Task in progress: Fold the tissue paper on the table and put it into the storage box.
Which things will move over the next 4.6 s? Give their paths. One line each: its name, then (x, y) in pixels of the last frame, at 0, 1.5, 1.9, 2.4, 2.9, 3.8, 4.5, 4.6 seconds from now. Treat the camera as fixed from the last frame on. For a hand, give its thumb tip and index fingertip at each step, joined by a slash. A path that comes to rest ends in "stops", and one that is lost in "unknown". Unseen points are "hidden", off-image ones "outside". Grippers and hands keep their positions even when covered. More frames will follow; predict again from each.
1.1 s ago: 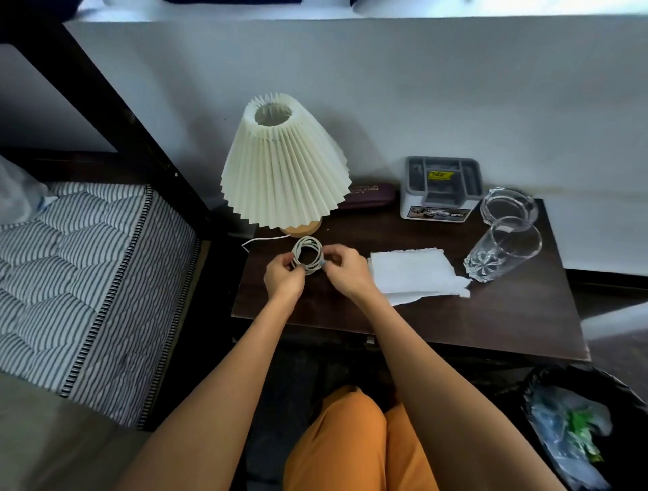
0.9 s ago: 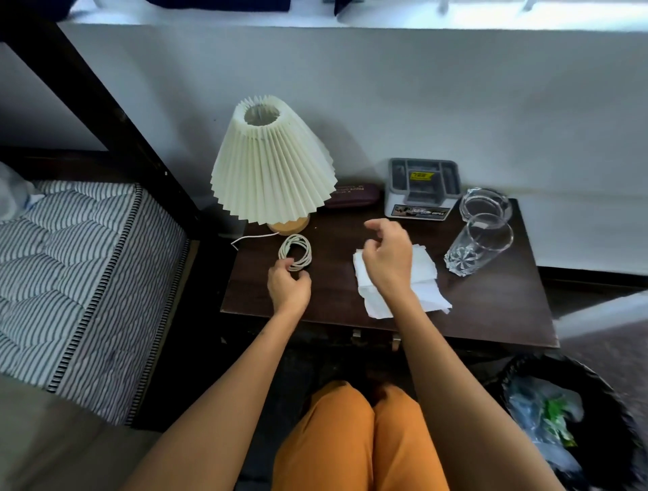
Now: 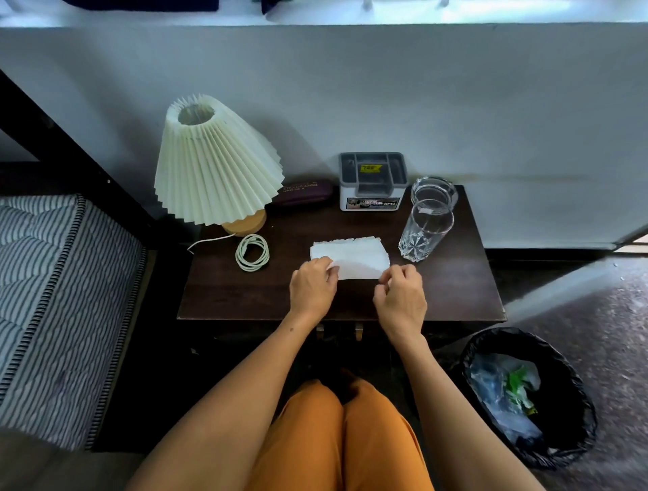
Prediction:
white tissue paper: (350, 258) (330, 270) (317, 283) (314, 288) (355, 259) (417, 133) (396, 159) (396, 160)
left hand: (333, 264)/(330, 274) (324, 279)/(311, 265) (310, 282)/(291, 269) (260, 243)/(321, 272) (315, 224)/(353, 245) (360, 141)/(373, 167) (345, 159)/(361, 185) (345, 161)/(362, 187)
right hand: (386, 286)/(385, 279) (343, 268)/(355, 270) (337, 278)/(348, 273) (313, 260)/(317, 272) (354, 261)/(355, 286) (419, 157)/(414, 153) (399, 182)/(398, 176) (398, 183)/(398, 177)

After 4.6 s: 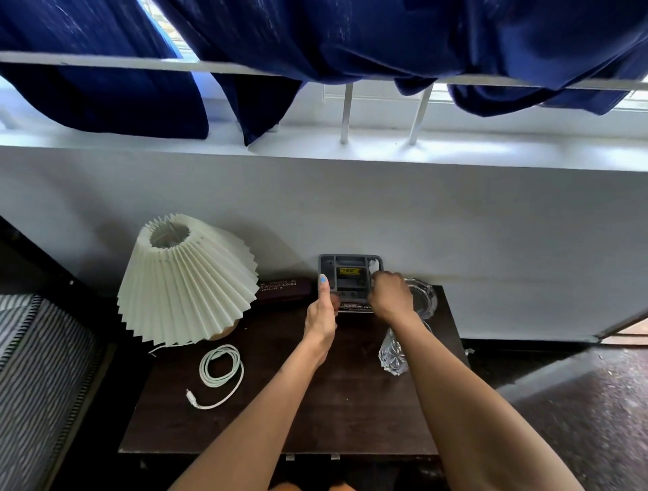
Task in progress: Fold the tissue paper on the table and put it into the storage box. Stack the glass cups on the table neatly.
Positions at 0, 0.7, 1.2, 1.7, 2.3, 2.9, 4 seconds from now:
tall clear drinking glass: (396, 350) (396, 350) (396, 350) (396, 350) (406, 347) (427, 325) (427, 282)
left hand: (321, 275)/(340, 294) (344, 350)/(338, 330) (337, 438)/(326, 420) (354, 407)/(356, 433) (387, 332)/(386, 332) (403, 320)/(400, 316) (409, 266)/(417, 272)
right hand: (377, 291)/(377, 283) (395, 349)/(392, 326) (406, 444)/(420, 412) (412, 404)/(440, 382) (393, 360)/(416, 334) (408, 347)/(436, 317) (410, 294)/(431, 279)

